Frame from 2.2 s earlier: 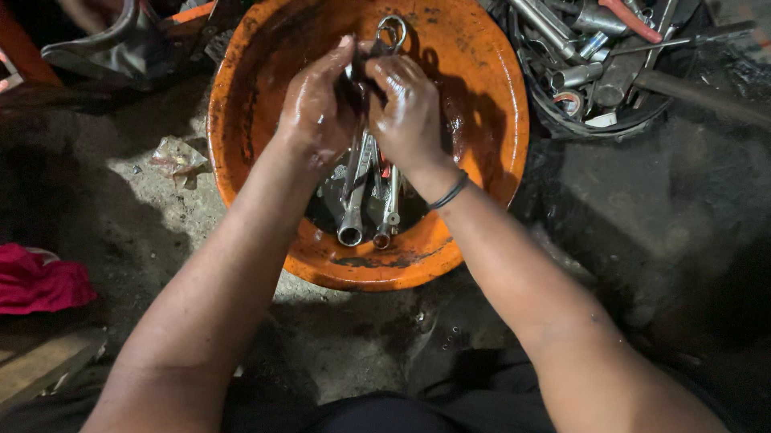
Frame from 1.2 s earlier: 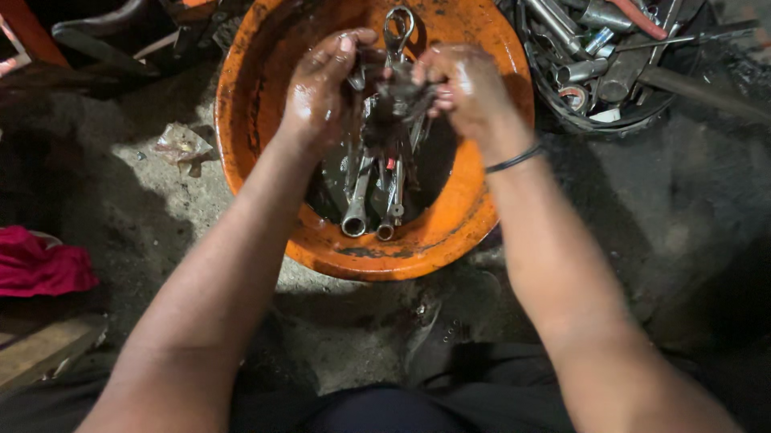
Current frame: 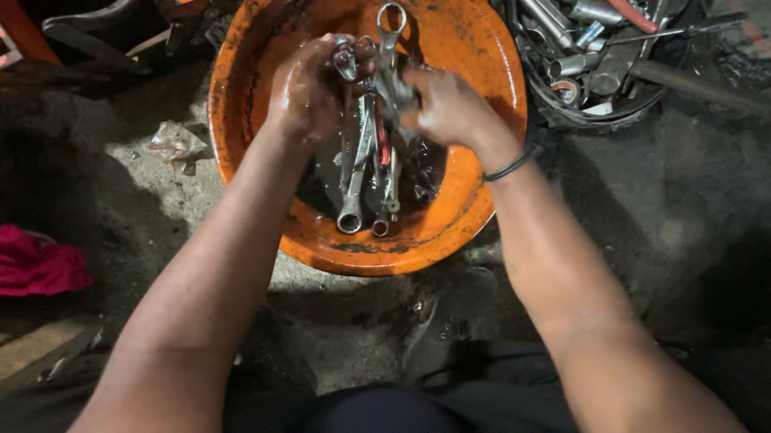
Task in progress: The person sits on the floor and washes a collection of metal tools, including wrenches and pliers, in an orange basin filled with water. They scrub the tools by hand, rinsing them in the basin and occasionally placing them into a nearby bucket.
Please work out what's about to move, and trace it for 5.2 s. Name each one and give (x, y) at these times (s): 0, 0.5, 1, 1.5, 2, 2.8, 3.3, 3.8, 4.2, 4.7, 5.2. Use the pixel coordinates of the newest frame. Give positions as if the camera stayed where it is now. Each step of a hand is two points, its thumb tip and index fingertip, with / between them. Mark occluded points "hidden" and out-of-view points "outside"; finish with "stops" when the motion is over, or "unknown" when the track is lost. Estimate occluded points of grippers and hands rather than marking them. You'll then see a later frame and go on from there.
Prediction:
dark wet cleaning rag: (395, 94) (368, 42) (363, 89) (344, 111) (332, 164) (415, 99) (431, 132) hidden hidden hidden hidden
silver offset ring wrench: (347, 123) (352, 124) (343, 133) (337, 137) (334, 126) (320, 126) (325, 127) (323, 124) (321, 121) (332, 120) (341, 118)
left hand: (327, 39)/(348, 41) (354, 49)/(382, 48) (356, 42)/(356, 49) (357, 76)/(374, 64) (352, 38)/(378, 83) (332, 37)/(342, 43) (322, 46)/(340, 49) unknown
right hand: (397, 119)/(400, 88) (383, 67)/(371, 35) (342, 128)/(335, 107) (329, 105)/(321, 100) (351, 169)/(333, 156) (428, 126)/(441, 116) (444, 138)/(441, 131) (434, 159)/(435, 152) (425, 156)/(427, 139) unknown

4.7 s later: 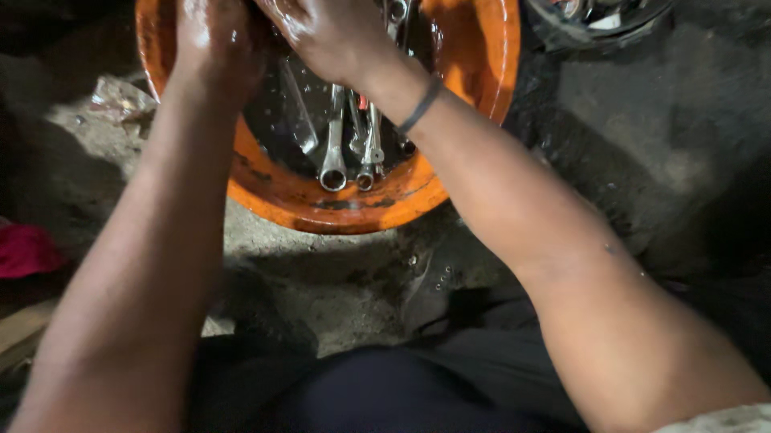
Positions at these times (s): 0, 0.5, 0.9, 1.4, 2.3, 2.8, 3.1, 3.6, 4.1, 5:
dark wet cleaning rag: hidden hidden (309, 74) (300, 92) outside (411, 55) (415, 95) (379, 23) outside outside
silver offset ring wrench: (275, 66) (287, 62) (296, 60) (285, 76) (365, 47) (314, 44) (295, 52) (300, 69) (300, 70) (300, 79)

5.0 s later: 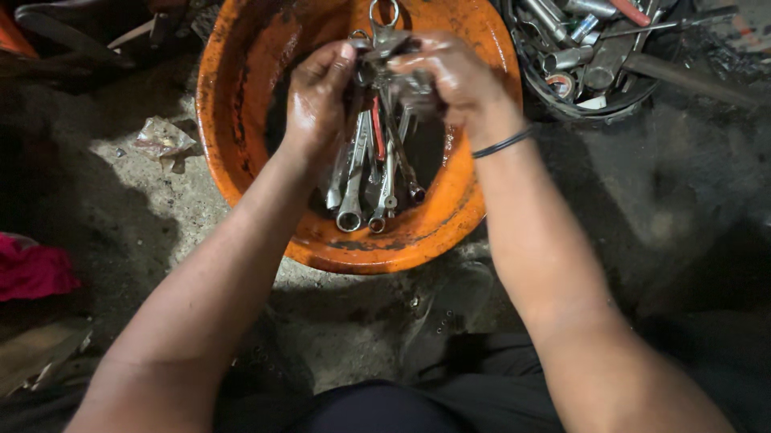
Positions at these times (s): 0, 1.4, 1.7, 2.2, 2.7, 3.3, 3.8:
dark wet cleaning rag: (401, 70) (368, 65) (337, 136) (342, 144) (364, 141) hidden hidden
silver offset ring wrench: (347, 126) (346, 127) (326, 124) (319, 126) (309, 93) (295, 86) (322, 86)
left hand: (348, 46)/(368, 47) (357, 34)/(375, 42) (349, 42)/(356, 49) (330, 30)/(323, 68) outside outside/(270, 5) (332, 13)/(333, 18)
right hand: (395, 65)/(388, 56) (378, 64)/(370, 36) (339, 132)/(336, 114) (335, 146)/(325, 128) (356, 160)/(348, 133) (428, 140)/(432, 132) (419, 129)/(421, 130)

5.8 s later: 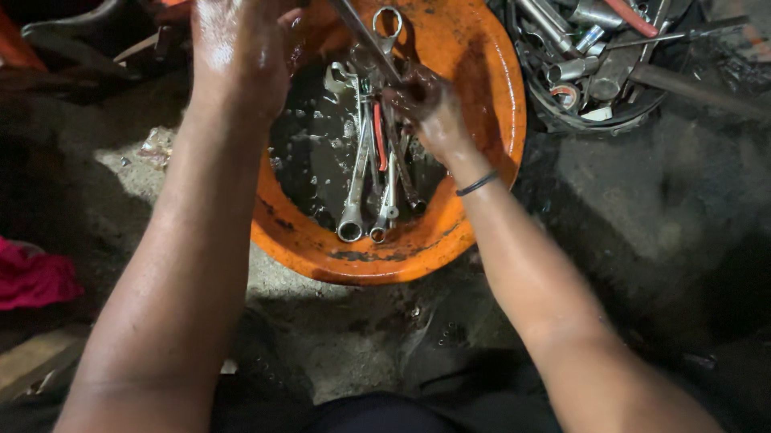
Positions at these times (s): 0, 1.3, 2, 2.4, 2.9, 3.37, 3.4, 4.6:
dark wet cleaning rag: (412, 90) hidden hidden (436, 120) (420, 132) (333, 78) (332, 68) (374, 81)
silver offset ring wrench: (364, 36) outside hidden hidden hidden hidden hidden hidden
dark rusty ring wrench: (390, 135) (390, 135) (390, 135) (382, 120) (386, 132) (364, 137) (362, 136) hidden
left hand: outside (371, 130)/(329, 86) (389, 118)/(365, 101) (373, 45)/(363, 43) (357, 42)/(347, 31) (311, 26)/(361, 30) (311, 30)/(362, 31) (366, 59)/(377, 55)
right hand: (413, 77)/(405, 81) outside (435, 147)/(436, 143) (428, 155)/(428, 145) (414, 158)/(416, 147) (342, 83)/(345, 45) (343, 76)/(343, 40) (385, 55)/(388, 43)

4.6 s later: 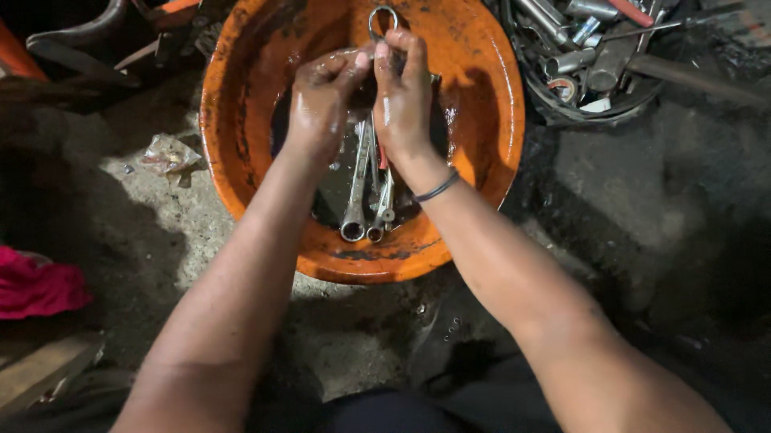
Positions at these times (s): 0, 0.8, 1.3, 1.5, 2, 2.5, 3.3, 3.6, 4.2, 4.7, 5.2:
dark wet cleaning rag: (371, 84) (352, 121) (364, 167) (380, 167) (417, 166) (419, 151) (369, 83) (371, 110) (415, 151) (417, 176) (338, 90)
dark rusty ring wrench: hidden hidden (345, 142) (342, 148) (357, 152) (353, 139) (376, 146) (379, 148) (374, 140) stops
left hand: (362, 63)/(373, 59) (344, 57)/(362, 75) (356, 86)/(365, 75) (362, 90)/(375, 74) (331, 76)/(344, 76) (299, 52)/(322, 62) (347, 57)/(376, 59) (355, 59)/(381, 54) (335, 68)/(330, 78) (305, 56)/(325, 68) (307, 62)/(335, 65)
right hand: (380, 59)/(383, 47) (363, 145)/(360, 110) (377, 178)/(387, 176) (351, 146)/(356, 150) (436, 163)/(437, 157) (430, 164)/(430, 162) (380, 87)/(367, 61) (369, 84)/(363, 67) (420, 157)/(429, 156) (418, 152)/(419, 143) (352, 108)/(333, 87)

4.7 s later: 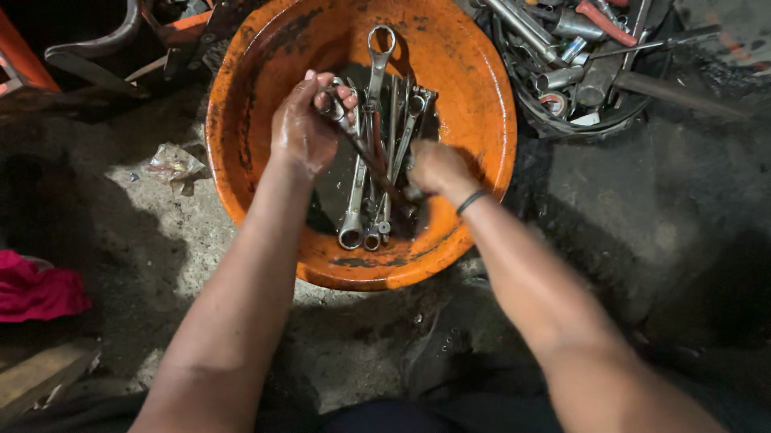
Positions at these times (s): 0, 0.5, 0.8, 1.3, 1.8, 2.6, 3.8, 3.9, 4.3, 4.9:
dark wet cleaning rag: (413, 186) (341, 103) (347, 106) (367, 113) (370, 123) (358, 128) (449, 67) (462, 59) (437, 90) (405, 128)
dark rusty ring wrench: (365, 154) (368, 154) (369, 157) (379, 159) (381, 157) (373, 167) (372, 133) (360, 128) (333, 141) (327, 122)
left hand: (309, 70)/(328, 82) (312, 76)/(338, 80) (321, 74)/(352, 82) (327, 63)/(370, 70) (338, 69)/(371, 75) (317, 73)/(329, 78) (392, 133)/(387, 131) (386, 118)/(379, 119) (374, 105)/(359, 98) (292, 40)/(327, 49)
right hand: (414, 163)/(415, 155) (353, 120)/(336, 99) (358, 112)/(348, 94) (363, 101)/(355, 80) (366, 91)/(350, 82) (352, 146)/(349, 112) (479, 17)/(469, 23) (463, 48)/(462, 51) (428, 166)/(429, 158) (400, 142)/(404, 101)

